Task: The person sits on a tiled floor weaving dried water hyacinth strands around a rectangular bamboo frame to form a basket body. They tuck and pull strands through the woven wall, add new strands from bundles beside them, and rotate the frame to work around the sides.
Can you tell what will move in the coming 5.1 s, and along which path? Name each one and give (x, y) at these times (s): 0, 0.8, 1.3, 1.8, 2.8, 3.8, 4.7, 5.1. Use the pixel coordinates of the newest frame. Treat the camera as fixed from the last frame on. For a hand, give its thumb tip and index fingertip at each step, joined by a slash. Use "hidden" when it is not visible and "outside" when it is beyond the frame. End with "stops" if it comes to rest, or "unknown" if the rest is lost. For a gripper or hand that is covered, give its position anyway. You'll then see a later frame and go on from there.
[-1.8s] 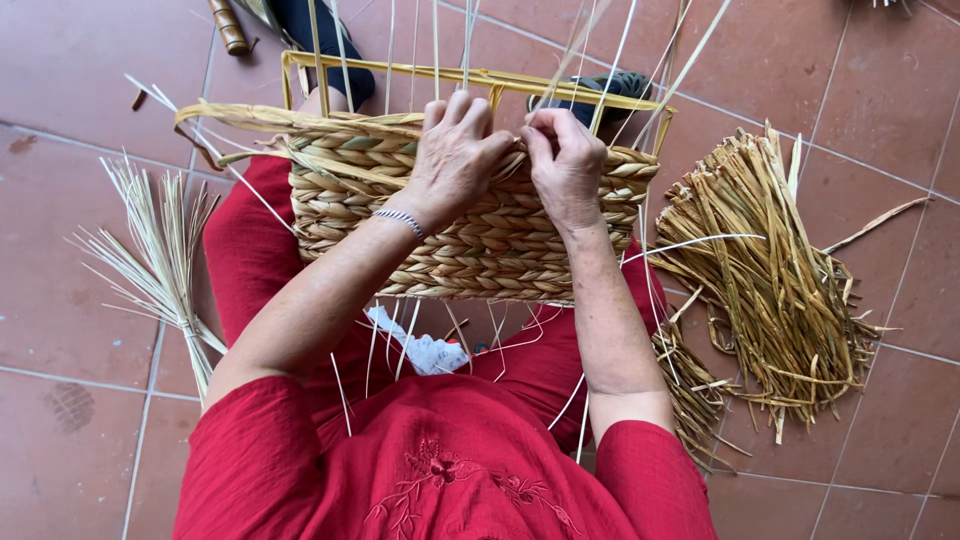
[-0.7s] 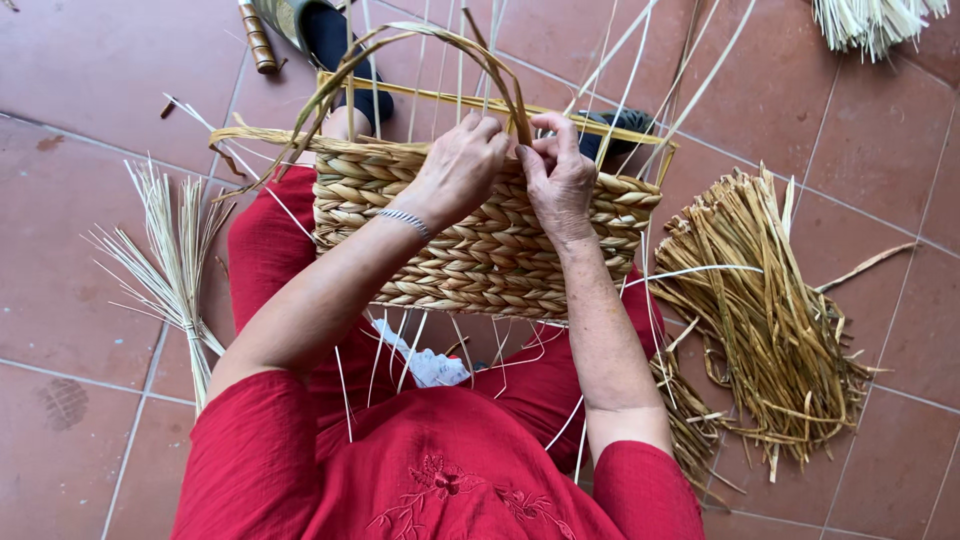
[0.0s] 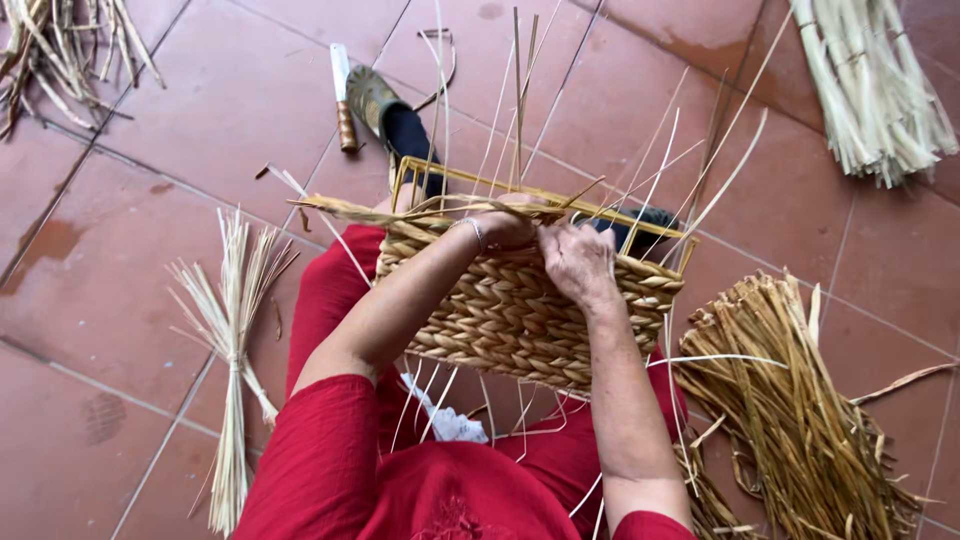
woven water hyacinth basket on frame: (528, 300) (528, 276) (530, 274) (525, 294) (525, 302) (523, 291) (528, 292) (531, 289)
left hand: (545, 235)/(548, 227) (546, 213)/(539, 203) (538, 203)/(538, 200) (518, 242)/(520, 220) (454, 207)/(461, 220) (281, 155)/(318, 171) (470, 262)/(474, 251) (498, 252)/(515, 239)
right hand: (544, 233)/(547, 236) (543, 208)/(536, 178) (624, 204)/(617, 209) (568, 220)/(570, 215) (700, 302)/(719, 296) (684, 282)/(679, 280) (547, 248)/(538, 226) (541, 229)/(541, 225)

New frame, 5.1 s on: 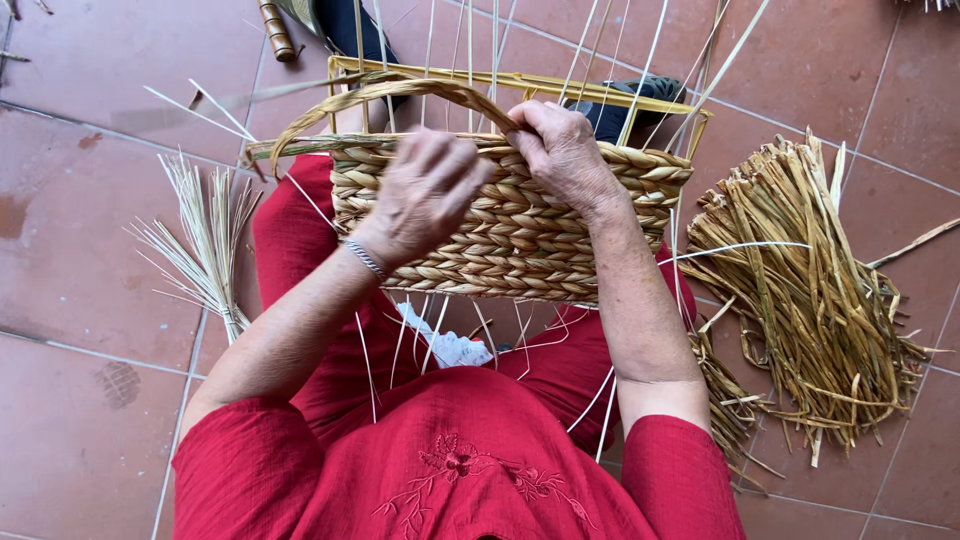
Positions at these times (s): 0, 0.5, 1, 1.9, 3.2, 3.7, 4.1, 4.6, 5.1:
left hand: (463, 168)/(478, 150) (497, 73)/(489, 76) (462, 151)/(464, 109) (325, 157)/(278, 107) (434, 74)/(445, 81) (439, 154)/(433, 83) (417, 161)/(420, 152) (306, 131)/(275, 99) (395, 134)/(388, 119)
right hand: (512, 130)/(511, 124) (519, 122)/(510, 114) (503, 129)/(499, 126) (504, 117)/(503, 91) (488, 118)/(484, 110) (480, 128)/(473, 121) (477, 118)/(486, 123) (475, 115)/(473, 103) (463, 151)/(457, 124)

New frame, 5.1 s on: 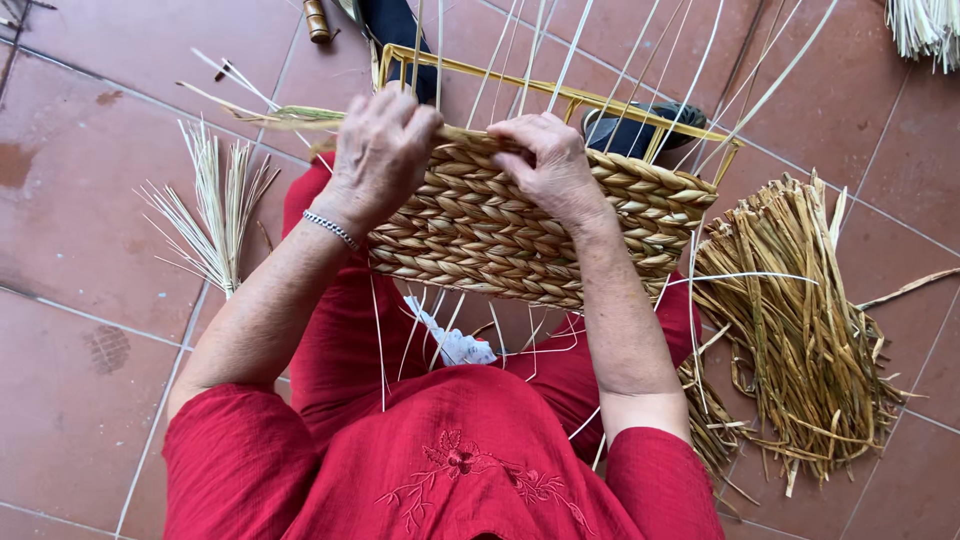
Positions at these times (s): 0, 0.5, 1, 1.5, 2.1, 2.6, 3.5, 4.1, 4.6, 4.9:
woven water hyacinth basket on frame: (537, 201) (540, 205) (542, 205) (539, 201) (539, 202) (537, 199) (542, 204) (541, 198) (541, 210) (513, 225)
left hand: (437, 134)/(432, 119) (492, 118)/(492, 115) (404, 106)/(427, 119) (425, 126)/(420, 114) (312, 122)/(317, 75) (406, 131)/(393, 123) (429, 52)/(444, 60) (412, 130)/(413, 84) (394, 125)/(361, 129) (366, 138)/(361, 147)
right hand: (500, 158)/(498, 132) (519, 125)/(515, 116) (501, 126)/(505, 105) (490, 121)/(497, 127) (492, 118)/(500, 95) (483, 160)/(471, 122) (488, 117)/(486, 109) (475, 125)/(474, 119) (488, 140)/(494, 120) (708, 194)/(707, 189)

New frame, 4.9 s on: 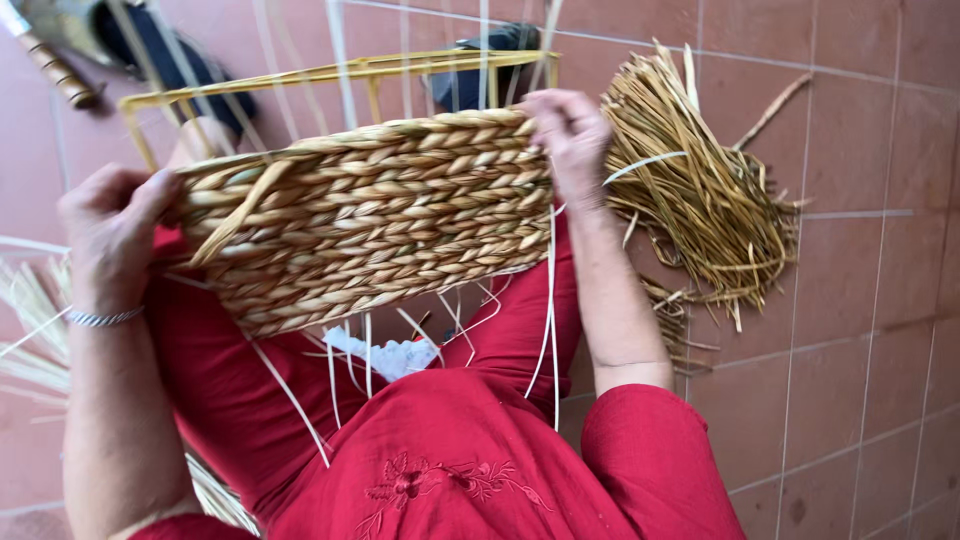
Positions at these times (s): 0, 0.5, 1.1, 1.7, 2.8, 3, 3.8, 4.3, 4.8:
woven water hyacinth basket on frame: (375, 207) (301, 221) (275, 225) (368, 211) (374, 176) (374, 176) (370, 174) (375, 181) (376, 179)
dried water hyacinth strand: hidden hidden (612, 160) (657, 141) (169, 174) (87, 260) outside (39, 240) (48, 246)
left hand: (169, 185)/(171, 197) (73, 211)/(89, 209) (47, 206)/(68, 200) (226, 201)/(218, 180) outside unknown
right hand: (534, 99)/(531, 93) (641, 179)/(641, 167) (608, 190)/(611, 172) (657, 185)/(667, 175) (324, 229)/(335, 238) (403, 272)/(408, 270) (276, 121)/(268, 101) (295, 146)/(298, 139) (273, 110)/(245, 74)

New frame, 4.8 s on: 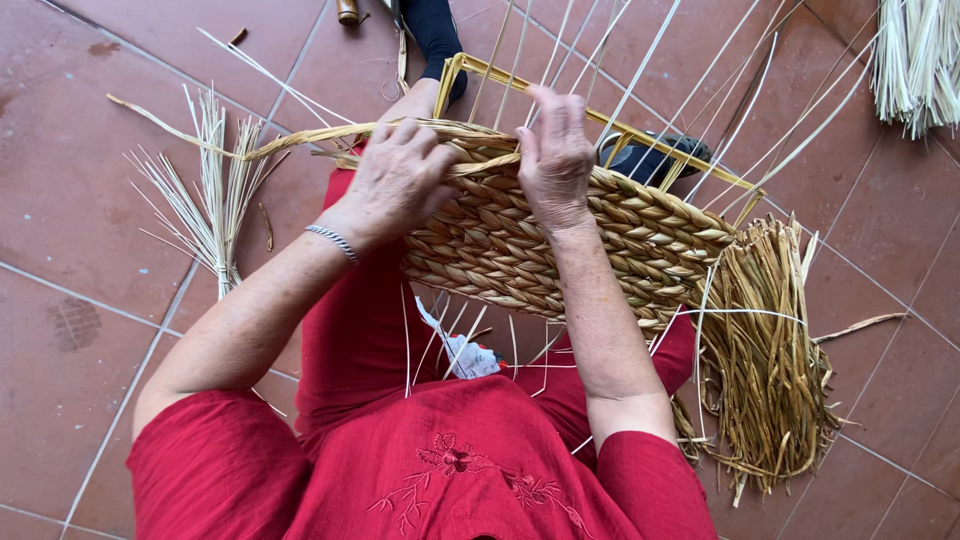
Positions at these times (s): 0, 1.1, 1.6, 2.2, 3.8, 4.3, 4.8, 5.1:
dried water hyacinth strand: (307, 135) (313, 156) (311, 165) (359, 169) (411, 95) (438, 27) (437, 35) (419, 42)
left hand: (447, 190)/(448, 159) (516, 87)/(504, 86) (472, 129)/(475, 107) (418, 112)/(401, 105) (400, 96)/(371, 80) (353, 101)/(365, 66) (493, 72)/(490, 53) (418, 55)/(427, 58)
right hand: (523, 129)/(531, 96) (522, 125)/(517, 121) (504, 134)/(500, 126) (502, 118)/(517, 99) (475, 132)/(476, 119) (491, 109)/(486, 109) (498, 116)/(487, 113) (492, 111)/(485, 104)

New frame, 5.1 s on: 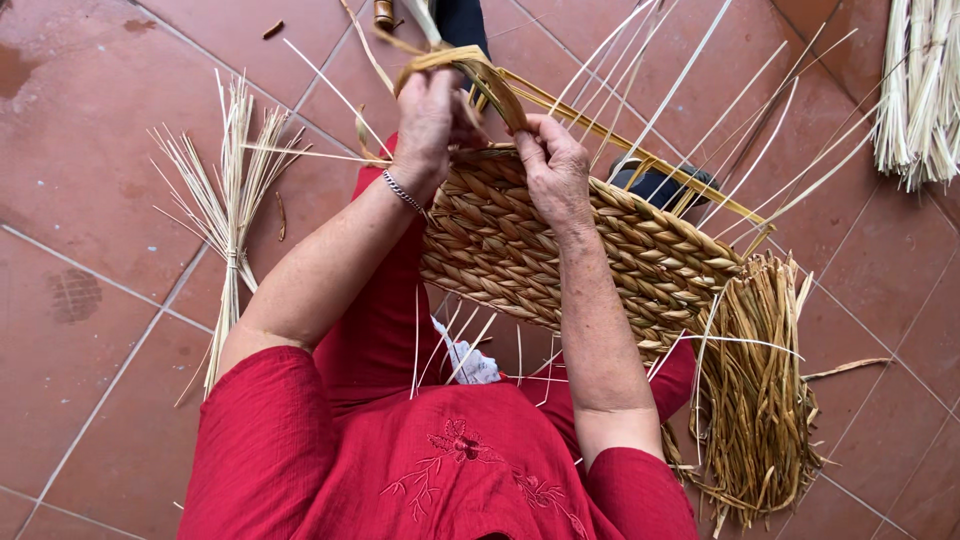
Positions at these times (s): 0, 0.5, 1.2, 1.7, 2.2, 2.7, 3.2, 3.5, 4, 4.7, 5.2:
woven water hyacinth basket on frame: (579, 243) (582, 241) (582, 242) (582, 239) (580, 243) (583, 245) (582, 244) (578, 243) (530, 244) (484, 212) (530, 237)
dried water hyacinth strand: (458, 57) (444, 116) (436, 111) (455, 123) (359, 55) (394, 57) (381, 82) (397, 169) (373, 78) (369, 80) (365, 82)
left hand: (454, 69)/(462, 73) (467, 107)/(480, 43) (439, 110)/(436, 92) (449, 126)/(435, 119) (478, 136)/(499, 115) (483, 116)/(507, 98) (448, 77)/(462, 61) (454, 61)/(451, 67) (275, 27)/(327, 47) (360, 90)/(377, 110) (354, 35)/(376, 55)
right hand: (520, 130)/(514, 122) (503, 140)/(502, 134) (510, 124)/(527, 110) (489, 138)/(486, 120) (499, 107)/(518, 91) (473, 117)/(489, 107) (491, 162)/(501, 135) (660, 236)/(657, 231) (744, 376)/(737, 371) (648, 369)/(647, 373) (655, 356)/(659, 356)

